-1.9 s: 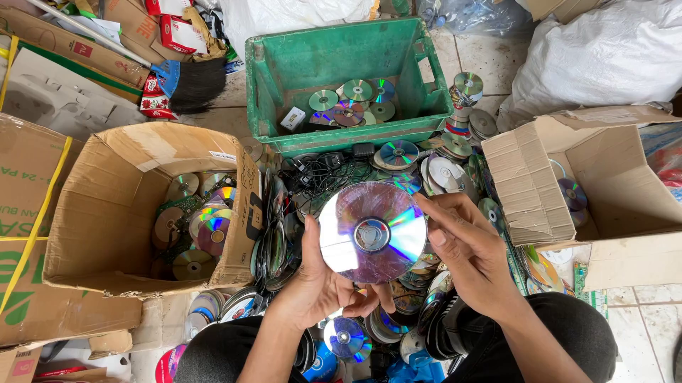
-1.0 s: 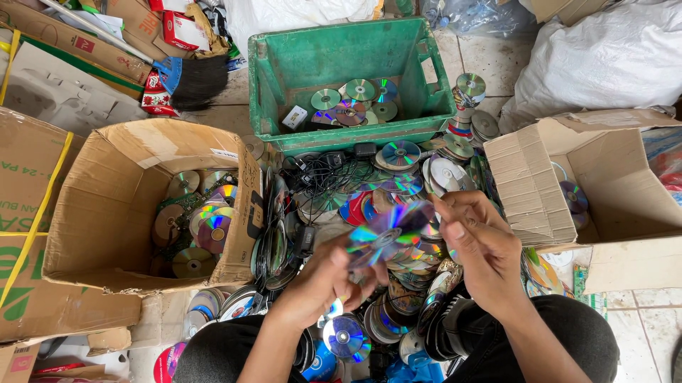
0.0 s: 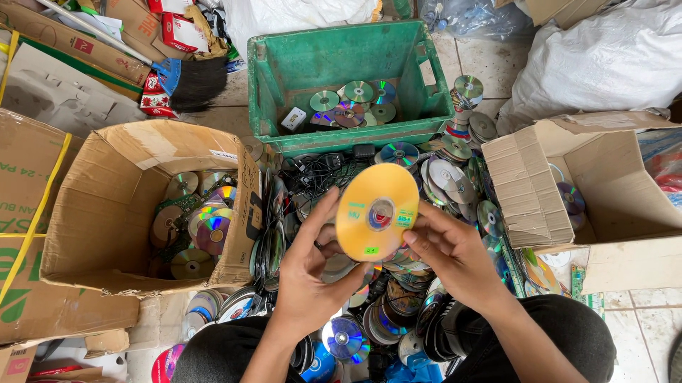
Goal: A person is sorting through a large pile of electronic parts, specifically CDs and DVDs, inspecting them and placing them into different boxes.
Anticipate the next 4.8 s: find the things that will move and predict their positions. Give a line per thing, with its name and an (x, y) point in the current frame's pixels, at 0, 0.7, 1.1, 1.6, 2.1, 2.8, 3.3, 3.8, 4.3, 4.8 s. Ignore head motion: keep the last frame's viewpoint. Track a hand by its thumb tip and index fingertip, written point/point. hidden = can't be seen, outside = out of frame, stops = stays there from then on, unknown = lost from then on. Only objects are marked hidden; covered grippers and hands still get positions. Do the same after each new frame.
gold Maxell DVD: (378, 213) (375, 209) (379, 204) (376, 199) (323, 185) (212, 215) (216, 227) stops
left hand: (371, 264)/(334, 194) (368, 259)/(327, 193) (369, 252)/(330, 194) (365, 249)/(319, 188) (269, 225)/(252, 199) (132, 255)/(89, 253) (140, 234)/(119, 246) (130, 228)/(135, 219) (299, 212)/(310, 217) (410, 224)/(416, 221)
right hand: (408, 240)/(400, 200) (413, 237)/(408, 198) (413, 230)/(407, 192) (413, 228)/(411, 188) (340, 200)/(337, 166) (159, 220)/(155, 199) (171, 194)/(176, 182) (176, 204)/(174, 207) (318, 215)/(316, 219) (440, 215)/(440, 219)

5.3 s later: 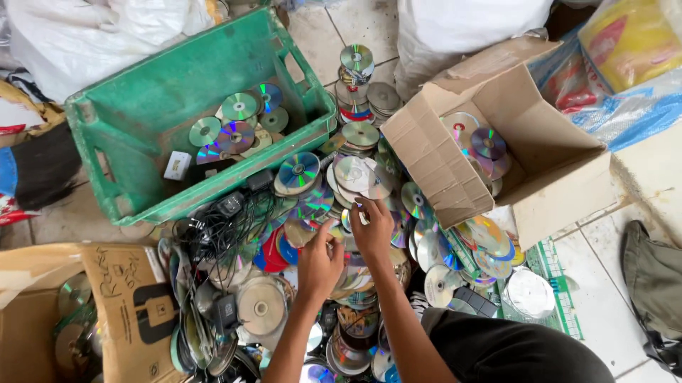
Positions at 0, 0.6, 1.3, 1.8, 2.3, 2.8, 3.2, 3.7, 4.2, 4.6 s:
pink disc with two singers on its label: (356, 173) (355, 175) (249, 284) (218, 375) (168, 376) outside outside outside outside outside
left hand: (337, 242)/(335, 221) (353, 258)/(359, 248) (195, 321)/(106, 264) outside outside outside outside outside/(107, 377) outside/(120, 379) outside
right hand: (356, 206)/(356, 200) (338, 197)/(358, 183) (301, 277)/(242, 283) (275, 331)/(258, 317) (244, 352)/(234, 332) outside/(185, 331) outside/(206, 330) outside/(214, 311) outside/(222, 312) outside/(228, 302)

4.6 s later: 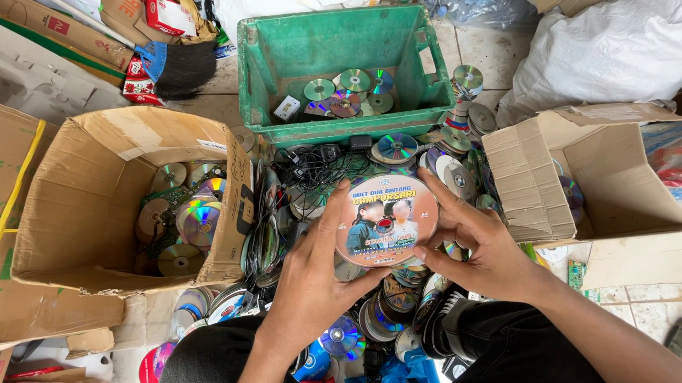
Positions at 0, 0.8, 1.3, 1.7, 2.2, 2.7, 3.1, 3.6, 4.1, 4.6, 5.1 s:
pink disc with two singers on its label: (386, 221) (386, 222) (377, 230) (393, 221) (393, 206) (479, 204) (537, 212) (553, 210) (553, 210) hidden hidden
left hand: (389, 269)/(343, 188) (393, 274)/(341, 184) (326, 211)/(390, 276) (410, 278)/(352, 188) (409, 257)/(360, 172) (531, 246)/(499, 163) (581, 230)/(562, 174) (609, 199)/(603, 200) (499, 225)/(502, 221) (370, 215)/(375, 207) (322, 213)/(323, 201)
right hand: (419, 256)/(427, 172) (438, 232)/(427, 165) (441, 223)/(416, 197) (452, 210)/(428, 169) (441, 214)/(429, 163) (568, 222)/(566, 197) (624, 231)/(613, 218) (624, 230)/(611, 222) (572, 205)/(561, 218) (449, 191)/(446, 197) (370, 201)/(364, 197)

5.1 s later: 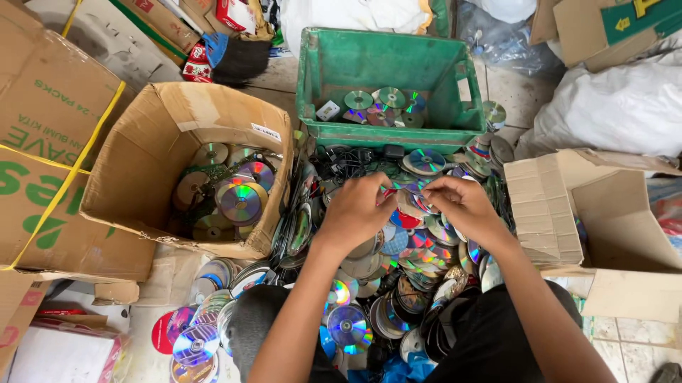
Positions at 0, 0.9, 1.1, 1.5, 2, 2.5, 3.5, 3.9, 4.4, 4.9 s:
white Max-Pro DVD: hidden hidden hidden hidden (397, 193) (430, 174) (435, 220) (428, 208) (441, 258) (429, 214)
left hand: (396, 198)/(392, 190) (399, 218)/(392, 211) (393, 212)/(385, 208) (387, 223)/(378, 216) (393, 216)/(382, 209) (419, 182)/(404, 172) (442, 244)/(432, 207) (446, 229)/(428, 191) (440, 256)/(440, 226) (451, 244)/(421, 166)
right hand: (430, 197)/(423, 194) (418, 197)/(414, 194) (405, 208)/(402, 202) (396, 197)/(394, 200) (405, 198)/(405, 211) (460, 191)/(452, 195) (486, 231)/(491, 200) (462, 234)/(466, 202) (471, 226)/(461, 210) (472, 229)/(483, 187)

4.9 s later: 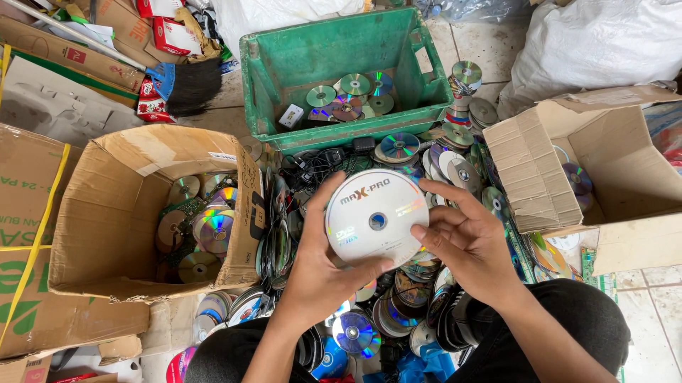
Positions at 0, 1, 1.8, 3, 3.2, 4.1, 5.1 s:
white Max-Pro DVD: (377, 220) (376, 221) (277, 206) (167, 239) stops
left hand: (388, 261)/(341, 179) (380, 269)/(337, 184) (179, 255)/(148, 233) (169, 226)/(176, 219) (211, 217)/(210, 210) (364, 216)/(368, 206) (373, 211)/(374, 205)
right hand: (416, 233)/(420, 184) (409, 233)/(410, 187) (241, 224)/(238, 197) (211, 220)/(211, 225) (243, 220)/(242, 224) (389, 210)/(385, 208) (384, 214)/(382, 213)

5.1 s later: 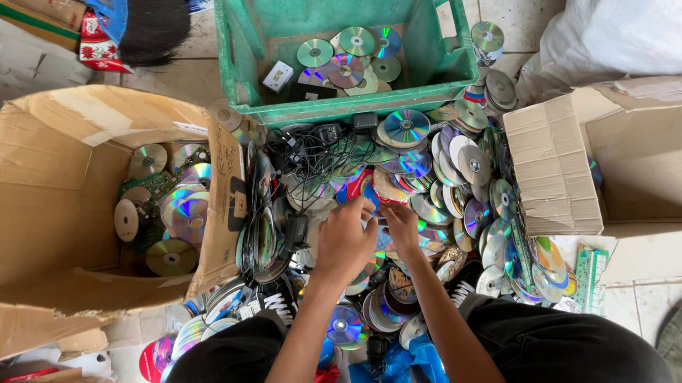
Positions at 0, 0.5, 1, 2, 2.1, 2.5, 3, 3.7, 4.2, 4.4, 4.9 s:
red and blue motherboard driver disc: (377, 196) (377, 196) (385, 203) (362, 339) (366, 352) (338, 341) (338, 372) (367, 338) (384, 340) (390, 327) (390, 309)
left hand: (374, 221)/(375, 211) (371, 216)/(358, 205) (382, 215)/(367, 209) (353, 335)/(344, 281) (357, 345)/(351, 287) (332, 349)/(311, 296) (337, 377)/(314, 314) (367, 349)/(347, 273) (380, 333)/(373, 275) (383, 328)/(378, 278) (390, 317)/(368, 235)
right hand: (381, 208)/(378, 206) (395, 210)/(406, 216) (386, 220)/(404, 218) (357, 262)/(350, 249) (360, 276)/(354, 257) (378, 315)/(370, 296) (408, 312)/(398, 295) (411, 301)/(410, 287) (421, 278)/(411, 258) (438, 274)/(424, 251) (442, 270)/(433, 246)

